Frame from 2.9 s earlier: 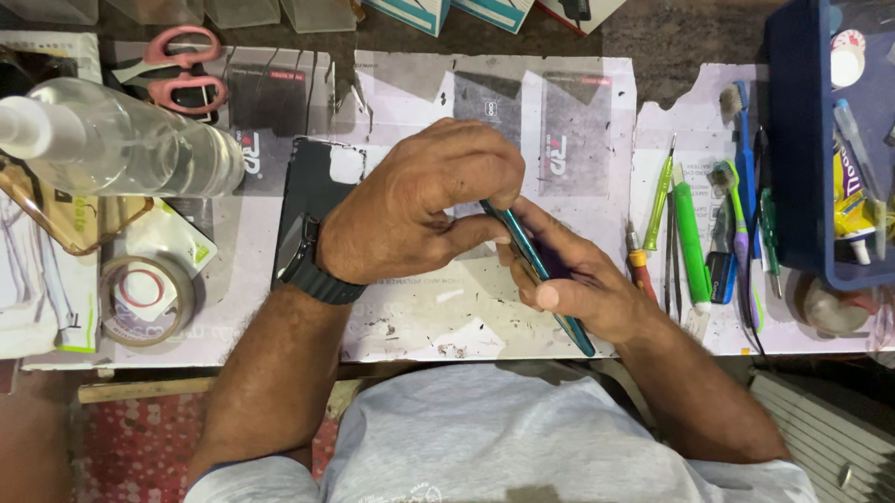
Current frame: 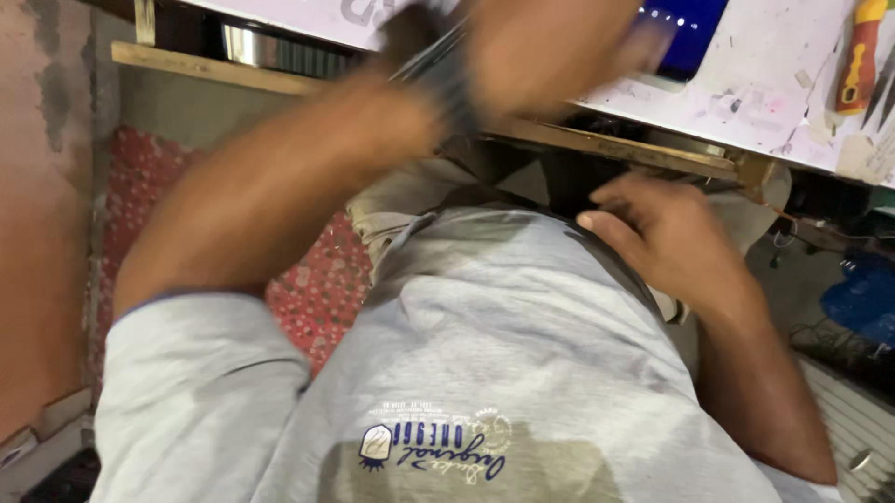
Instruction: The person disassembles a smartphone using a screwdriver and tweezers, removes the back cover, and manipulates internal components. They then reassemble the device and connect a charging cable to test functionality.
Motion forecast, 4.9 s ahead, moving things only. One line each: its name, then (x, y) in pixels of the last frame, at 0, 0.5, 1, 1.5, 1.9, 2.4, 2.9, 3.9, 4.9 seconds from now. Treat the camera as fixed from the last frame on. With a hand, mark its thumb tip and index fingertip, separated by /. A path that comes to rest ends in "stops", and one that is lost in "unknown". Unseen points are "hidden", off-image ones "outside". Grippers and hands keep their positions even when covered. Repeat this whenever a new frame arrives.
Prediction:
teal smartphone: (678, 28) (678, 28) (678, 28) (678, 28) (678, 28) (678, 28) outside outside outside
thin orange wire: hidden (463, 139) (484, 178) (513, 108) (585, 121) (727, 182) (732, 17) (846, 64) outside
left hand: (624, 135)/(583, 118) (444, 161)/(441, 162) (475, 130)/(481, 148) (525, 119)/(549, 142) (429, 74)/(453, 94) (438, 115)/(420, 138) outside outside (851, 31)/outside
right hand: (590, 220)/(603, 200) (511, 187)/(512, 136) (561, 193)/(543, 195) (531, 193)/(516, 161) (792, 147)/(745, 143) outside (821, 42)/(833, 24) outside outside

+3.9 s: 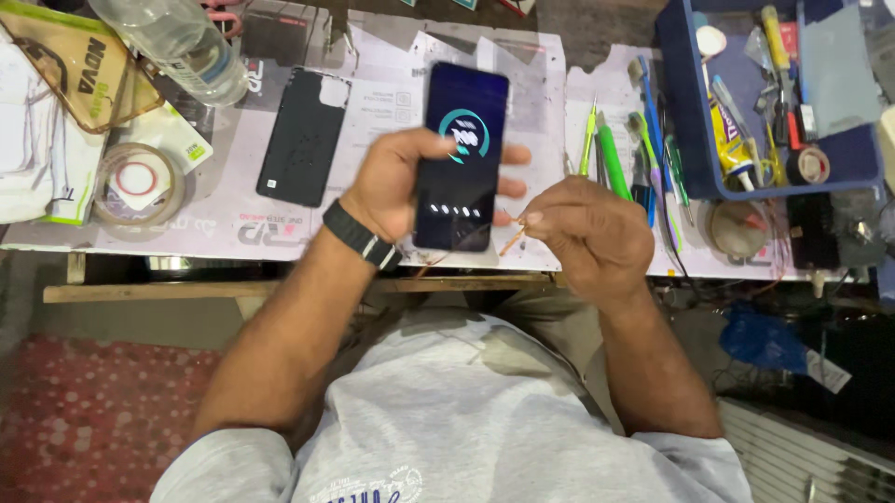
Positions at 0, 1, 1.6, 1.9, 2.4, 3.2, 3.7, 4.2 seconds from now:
teal smartphone: (461, 156) (507, 182) (503, 183) (502, 184) (502, 184) (504, 185) (517, 142) (518, 140)
thin orange wire: (496, 247) (525, 196) (520, 196) (515, 195) (508, 177) (507, 186) (532, 176) (487, 233)
left hand: (452, 147)/(499, 144) (512, 219)/(499, 95) (506, 220)/(493, 95) (506, 218)/(490, 94) (504, 213)/(484, 94) (503, 213)/(493, 98) (519, 188)/(501, 57) (526, 171)/(499, 37)
right hand: (532, 220)/(538, 218) (547, 164)/(565, 153) (538, 168)/(554, 157) (533, 166)/(547, 158) (518, 167)/(528, 167) (518, 169)/(522, 170) (553, 156)/(567, 145) (541, 132)/(553, 119)

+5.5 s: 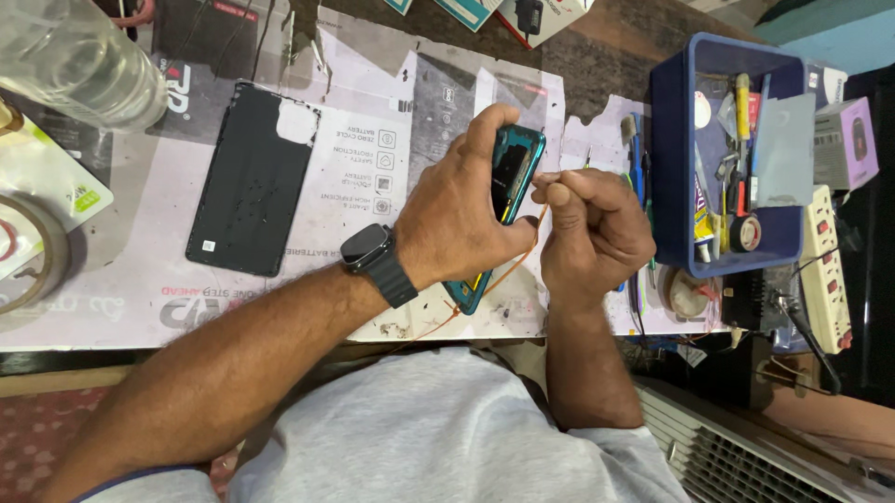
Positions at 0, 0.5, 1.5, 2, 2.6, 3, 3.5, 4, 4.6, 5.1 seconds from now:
teal smartphone: (503, 210) (507, 208) (510, 208) (512, 210) (488, 201) (466, 170) (479, 165) (491, 179) (477, 167) (469, 179)
thin orange wire: (503, 274) (505, 275) (505, 279) (507, 281) (509, 291) (494, 320) (455, 310) stops
left hand: (527, 221)/(509, 112) (528, 222)/(509, 109) (526, 229)/(506, 106) (524, 233)/(505, 114) (515, 202)/(509, 99) (470, 154)/(508, 65) (488, 169)/(547, 81) (468, 140)/(559, 132) (456, 108)/(545, 128) (424, 97)/(516, 140)
right hand: (556, 188)/(569, 177) (555, 184)/(567, 176) (542, 185)/(558, 180) (543, 188)/(559, 184) (570, 218)/(587, 210) (545, 235)/(548, 221) (481, 281)/(509, 221) (466, 292)/(526, 247) (477, 273)/(509, 213) (457, 284)/(515, 257)

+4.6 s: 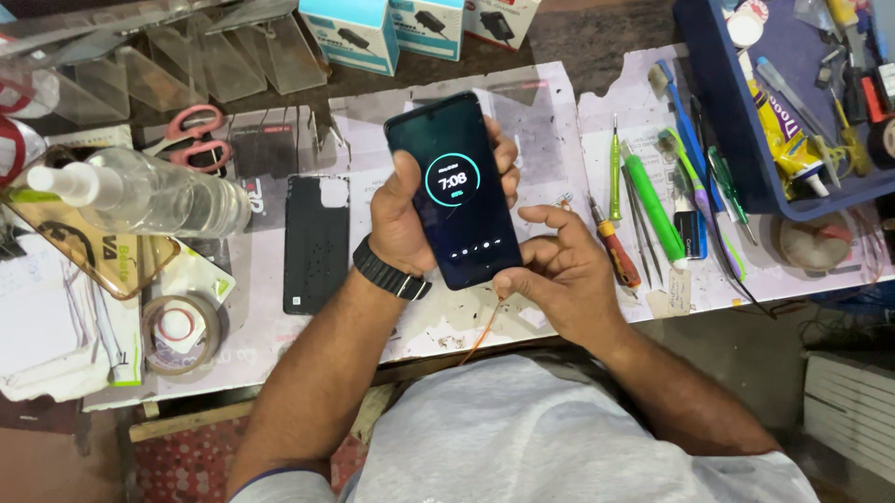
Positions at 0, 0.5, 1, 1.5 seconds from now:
left hand: (387, 159)/(491, 138) (389, 157)/(486, 156) (392, 156)/(481, 161) (402, 164)/(490, 165)
right hand: (504, 278)/(520, 217) (487, 292)/(510, 253) (484, 299)/(498, 263) (484, 301)/(498, 265)

